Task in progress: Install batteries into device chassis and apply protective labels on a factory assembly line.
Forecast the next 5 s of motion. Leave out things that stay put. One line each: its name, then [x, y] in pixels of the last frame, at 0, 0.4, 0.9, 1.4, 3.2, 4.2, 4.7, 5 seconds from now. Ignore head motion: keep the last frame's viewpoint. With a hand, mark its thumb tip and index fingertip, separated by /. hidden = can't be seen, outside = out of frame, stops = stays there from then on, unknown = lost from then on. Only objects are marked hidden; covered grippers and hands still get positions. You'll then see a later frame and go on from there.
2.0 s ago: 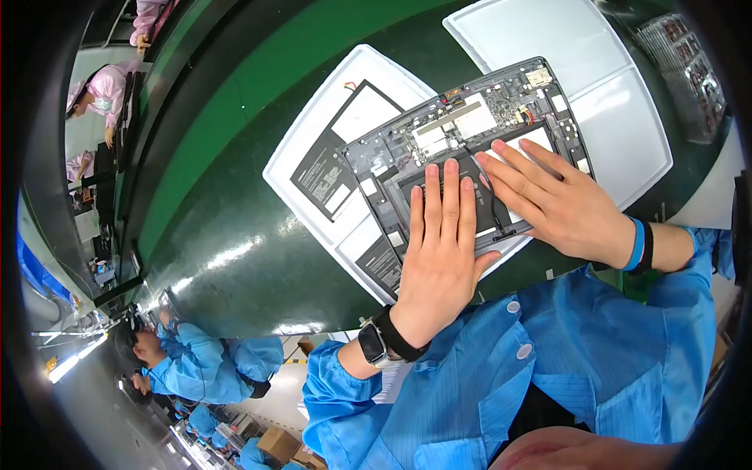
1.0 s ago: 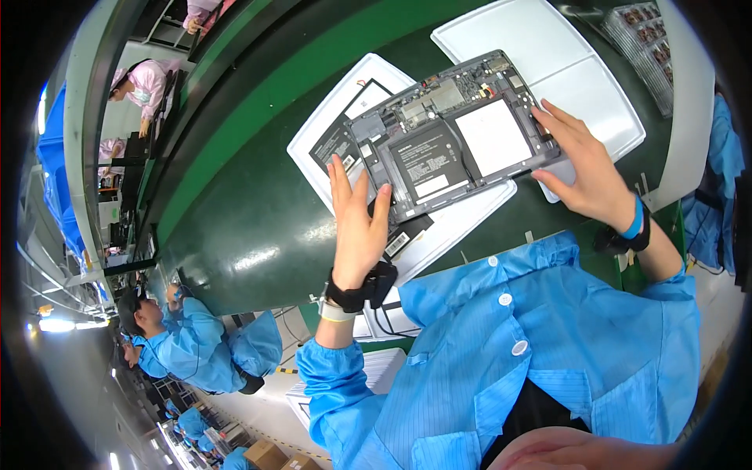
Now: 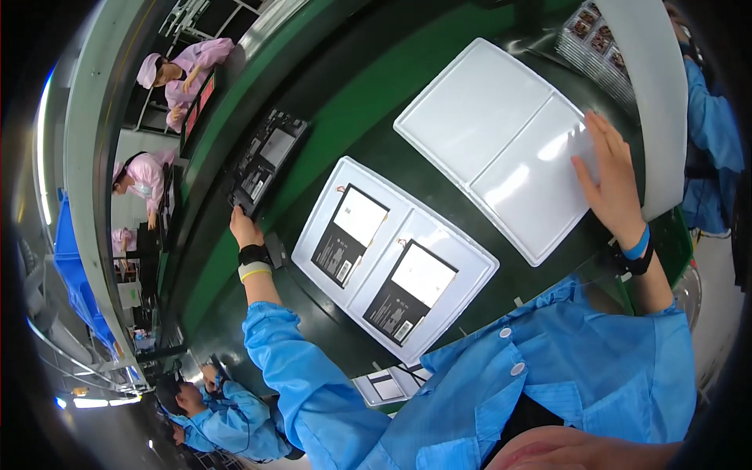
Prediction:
open black tablet chassis: [268, 159] [239, 204] stops
white plastic tray: [508, 147] [517, 143] [565, 248] [346, 389] hidden hidden hidden [456, 368]
left hand: [233, 206]/[239, 202] [246, 209]/[247, 197] [353, 444]/[334, 381] [376, 444]/[357, 436] unknown
right hand: [583, 158]/[582, 122] [600, 119]/[602, 113] [532, 145]/[536, 135] [417, 337]/[398, 321] [435, 337]/[427, 334] stops

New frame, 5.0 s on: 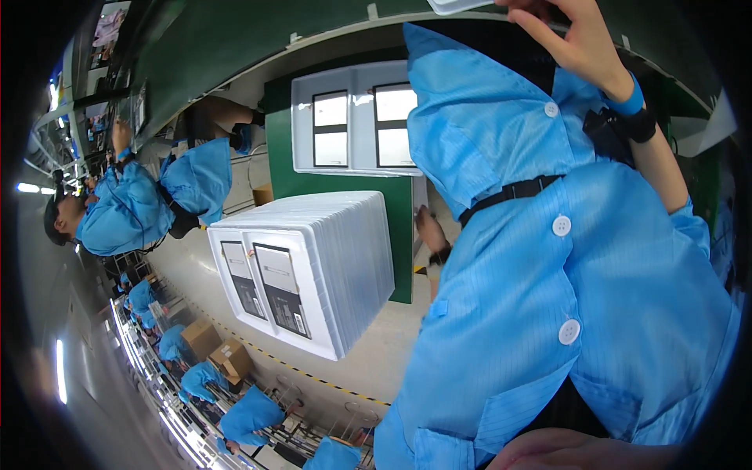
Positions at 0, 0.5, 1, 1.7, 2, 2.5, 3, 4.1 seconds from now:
white tray with two silver batteries: [358, 122] [356, 123] [327, 115] [375, 151] [373, 172] outside hidden hidden
left hand: [428, 202]/[421, 207] [382, 165]/[401, 158] [361, 170]/[354, 159] [407, 264]/[385, 240] [397, 279]/[377, 251] [386, 203]/[378, 166] outside unknown
right hand: [521, 17]/[514, 7] [529, 21]/[520, 8] [530, 47]/[519, 31] [466, 94]/[426, 83] [470, 124]/[419, 94] [641, 37]/outside unknown

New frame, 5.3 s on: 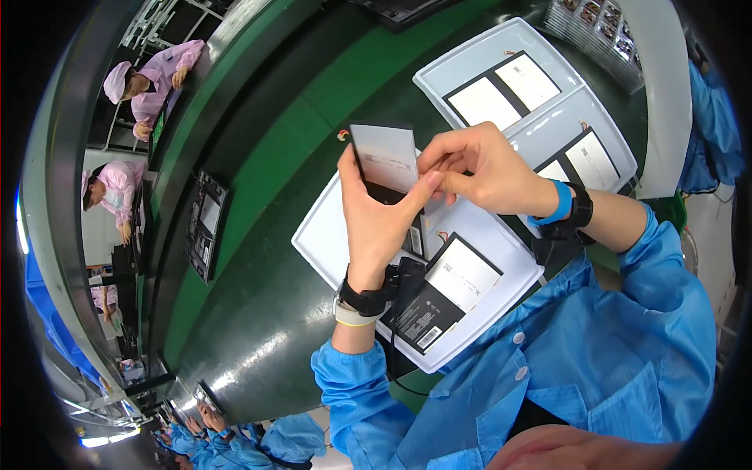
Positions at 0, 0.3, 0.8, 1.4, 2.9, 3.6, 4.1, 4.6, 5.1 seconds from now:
black and silver flat battery: [390, 188] [366, 193] [373, 181] [325, 190] [307, 229] [430, 60] outside outside [392, 4]
tan adhesive backing paper: hidden [393, 147] [386, 162] [376, 184] hidden hidden hidden hidden hidden
left hand: [425, 172]/[369, 138] [353, 160]/[336, 135] [379, 155]/[336, 142] [269, 181]/[290, 153] [311, 236]/[263, 153] [450, 108]/[397, 11] [387, 32]/[369, 27] [406, 20]/[390, 23] [392, 16]/[385, 20]
right hand: [430, 180]/[421, 174] [434, 151]/[424, 148] [427, 193]/[421, 186] [425, 212]/[413, 200] [631, 247]/[626, 239] [435, 10]/[428, 5] outside outside outside

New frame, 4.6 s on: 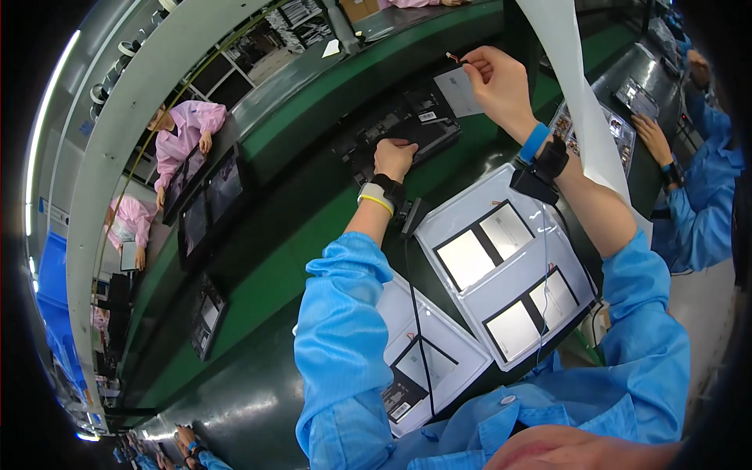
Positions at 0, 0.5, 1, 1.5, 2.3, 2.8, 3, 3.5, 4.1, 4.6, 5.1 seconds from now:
open black tablet chassis: [396, 132] [396, 132] [396, 132] [396, 132] [396, 132] [396, 132] [396, 132] [373, 163] [365, 174] [387, 236] [380, 234]
black and silver flat battery: [437, 103] [401, 132] [399, 149] [399, 154] [395, 158] [387, 165] [387, 165] [381, 167] [387, 178] [419, 246] [405, 250]
left hand: [412, 144]/[398, 145] [400, 147]/[393, 148] [380, 198]/[347, 144] [374, 205]/[347, 152] [371, 210]/[350, 160] [363, 214]/[344, 163] [362, 215]/[344, 166] [349, 195]/[320, 181] [337, 209]/[327, 192] [365, 279]/[328, 242] [351, 270]/[334, 250]
right hand: [469, 67]/[468, 60] [426, 91]/[421, 87] [419, 112]/[418, 105] [418, 117]/[417, 111] [425, 140]/[411, 117] [430, 166]/[405, 131] [428, 169]/[404, 136] [414, 125]/[423, 111] [441, 134]/[430, 92] [488, 198]/[477, 165] [466, 213]/[459, 175]

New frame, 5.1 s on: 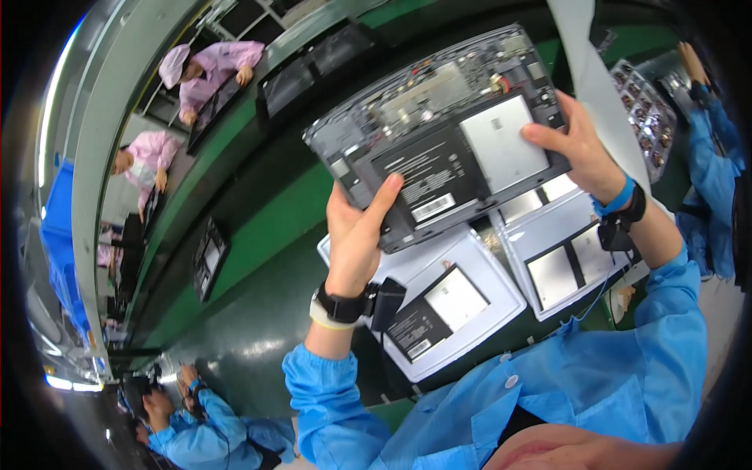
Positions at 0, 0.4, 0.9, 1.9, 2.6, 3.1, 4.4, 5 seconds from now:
open black tablet chassis: [438, 135] [440, 134] [435, 136] [341, 130] [328, 142] stops
black and silver flat battery: [461, 161] [454, 171] [447, 179] [348, 132] [332, 143] stops
black and silver flat battery: [435, 313] [435, 313] [435, 313] [435, 313] [435, 313] [442, 312] [400, 271] [378, 281]
left hand: [398, 179]/[378, 161] [407, 194]/[370, 169] [381, 176]/[368, 164] [318, 145]/[318, 153] [396, 184]/[390, 167] [454, 328]/[426, 282] [417, 263]/[376, 236] [359, 275]/[350, 235]
right hand: [526, 130]/[516, 100] [498, 136]/[497, 111] [489, 130]/[487, 106] [521, 117]/[509, 114] [582, 178]/[572, 166] [528, 264]/[517, 252] [434, 267]/[430, 261] [436, 230]/[434, 222]

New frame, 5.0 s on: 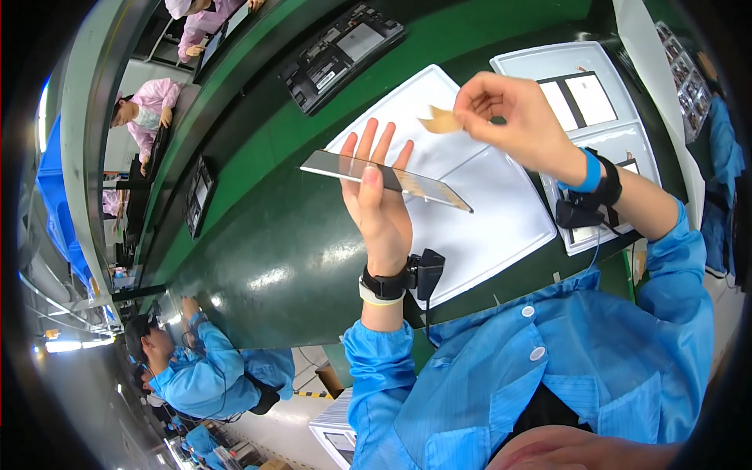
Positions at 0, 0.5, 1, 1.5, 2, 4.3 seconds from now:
black and silver flat battery: [388, 180] [398, 180] [373, 185] [370, 205] [398, 201] [551, 151]
tan adhesive backing paper: [442, 121] [410, 172] [425, 178] [591, 152] hidden hidden
left hand: [365, 167]/[358, 128] [390, 170]/[356, 131] [335, 186]/[342, 140] [302, 203]/[362, 134] [334, 190]/[384, 130] [378, 367]/[355, 375]
right hand: [459, 125]/[458, 117] [436, 182]/[438, 176] [458, 214]/[455, 200] [621, 162]/[625, 149] [687, 256]/[687, 258] [614, 103]/[610, 100]

